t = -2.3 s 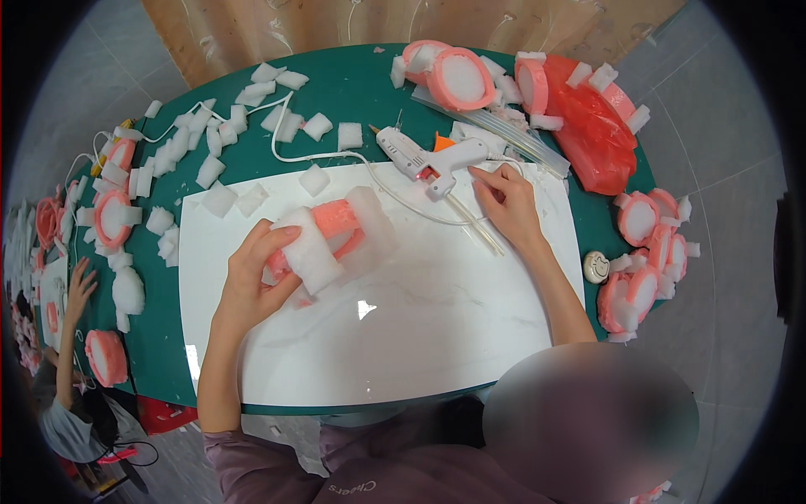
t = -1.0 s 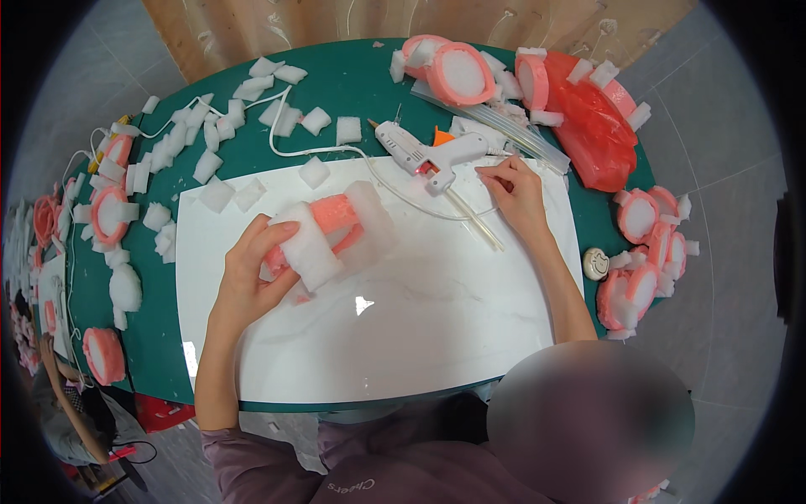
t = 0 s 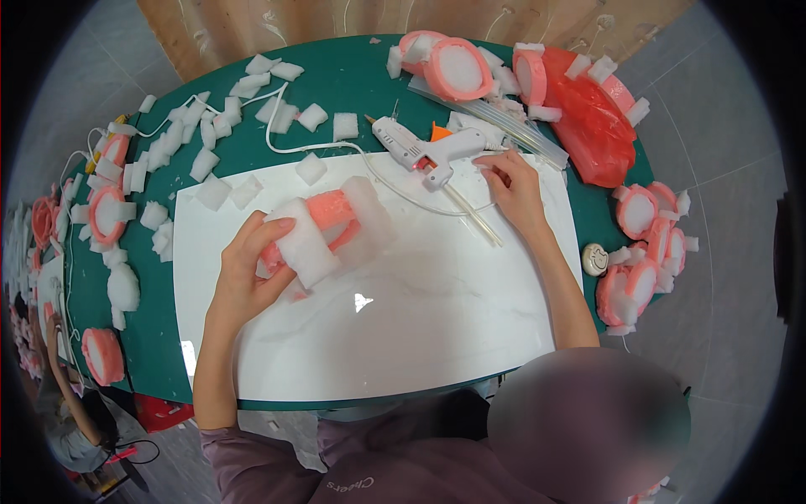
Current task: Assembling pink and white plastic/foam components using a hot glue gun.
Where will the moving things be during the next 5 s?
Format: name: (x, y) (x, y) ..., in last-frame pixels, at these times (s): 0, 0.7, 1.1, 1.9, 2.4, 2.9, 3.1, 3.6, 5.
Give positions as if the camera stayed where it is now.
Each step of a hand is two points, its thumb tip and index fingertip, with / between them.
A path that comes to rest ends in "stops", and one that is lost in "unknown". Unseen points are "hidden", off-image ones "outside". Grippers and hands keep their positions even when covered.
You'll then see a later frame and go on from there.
right hand: (487, 174)/(482, 165) (486, 165)/(486, 161) (575, 143)/(572, 145) (542, 202)/(550, 206) (573, 156)/(574, 150) (527, 172)/(525, 158) (526, 172)/(525, 159) (525, 159)/(528, 158) (520, 163)/(523, 159)

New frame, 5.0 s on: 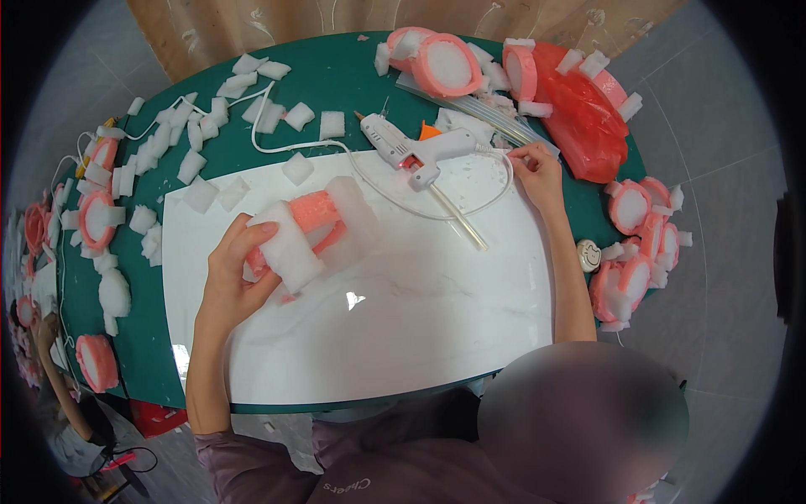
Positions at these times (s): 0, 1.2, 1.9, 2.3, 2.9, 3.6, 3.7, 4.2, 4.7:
right hand: (510, 160)/(512, 155) (503, 166)/(502, 161) (503, 170)/(500, 160) (509, 169)/(509, 165) (530, 165)/(530, 156) (506, 185)/(511, 180) stops

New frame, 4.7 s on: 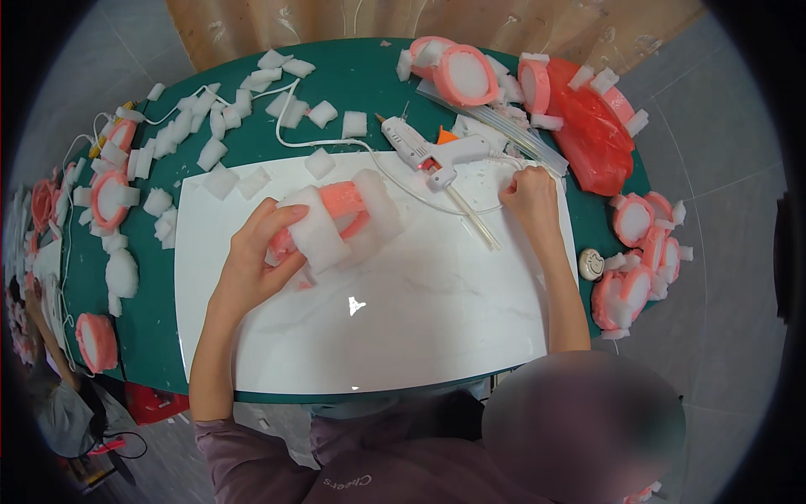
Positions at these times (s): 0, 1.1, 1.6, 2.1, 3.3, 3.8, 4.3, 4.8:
right hand: (512, 192)/(516, 188) (511, 193)/(518, 187) (515, 195)/(519, 191) (514, 190)/(512, 179) (523, 191)/(515, 181) (520, 188)/(517, 179) (545, 177)/(534, 160) (540, 177)/(521, 162)

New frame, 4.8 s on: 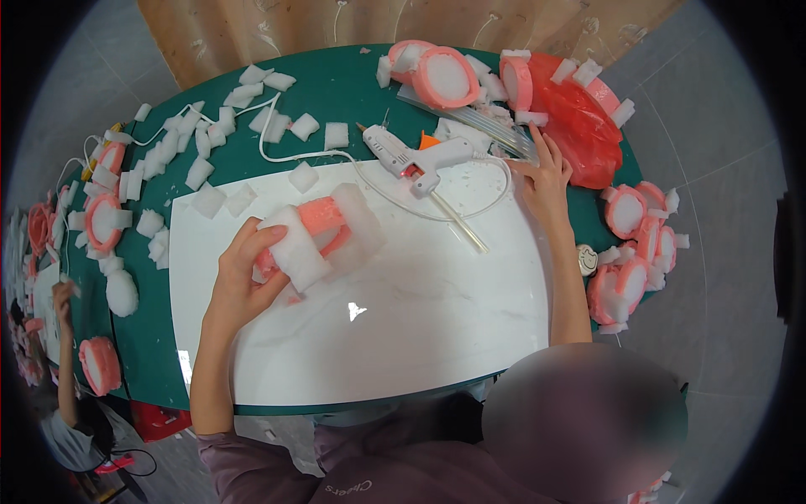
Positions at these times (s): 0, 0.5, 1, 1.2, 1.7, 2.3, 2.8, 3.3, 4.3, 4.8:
right hand: (529, 175)/(508, 161) (520, 176)/(501, 158) (507, 167)/(502, 157) (509, 167)/(504, 158) (508, 164)/(503, 159) stops

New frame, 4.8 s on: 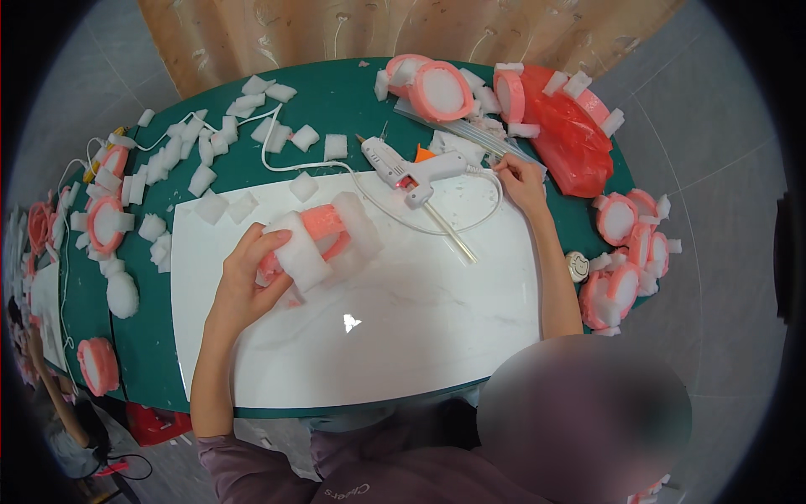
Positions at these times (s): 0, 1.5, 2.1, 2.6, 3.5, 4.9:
left hand: (288, 274)/(287, 232) (289, 274)/(287, 235) (292, 274)/(292, 233) (292, 271)/(294, 232) (295, 271)/(300, 234) (301, 268)/(306, 230)
right hand: (499, 171)/(498, 169) (497, 173)/(498, 168) (498, 175)/(501, 172) (499, 175)/(500, 172) (504, 173)/(506, 171) (514, 183)/(519, 179)

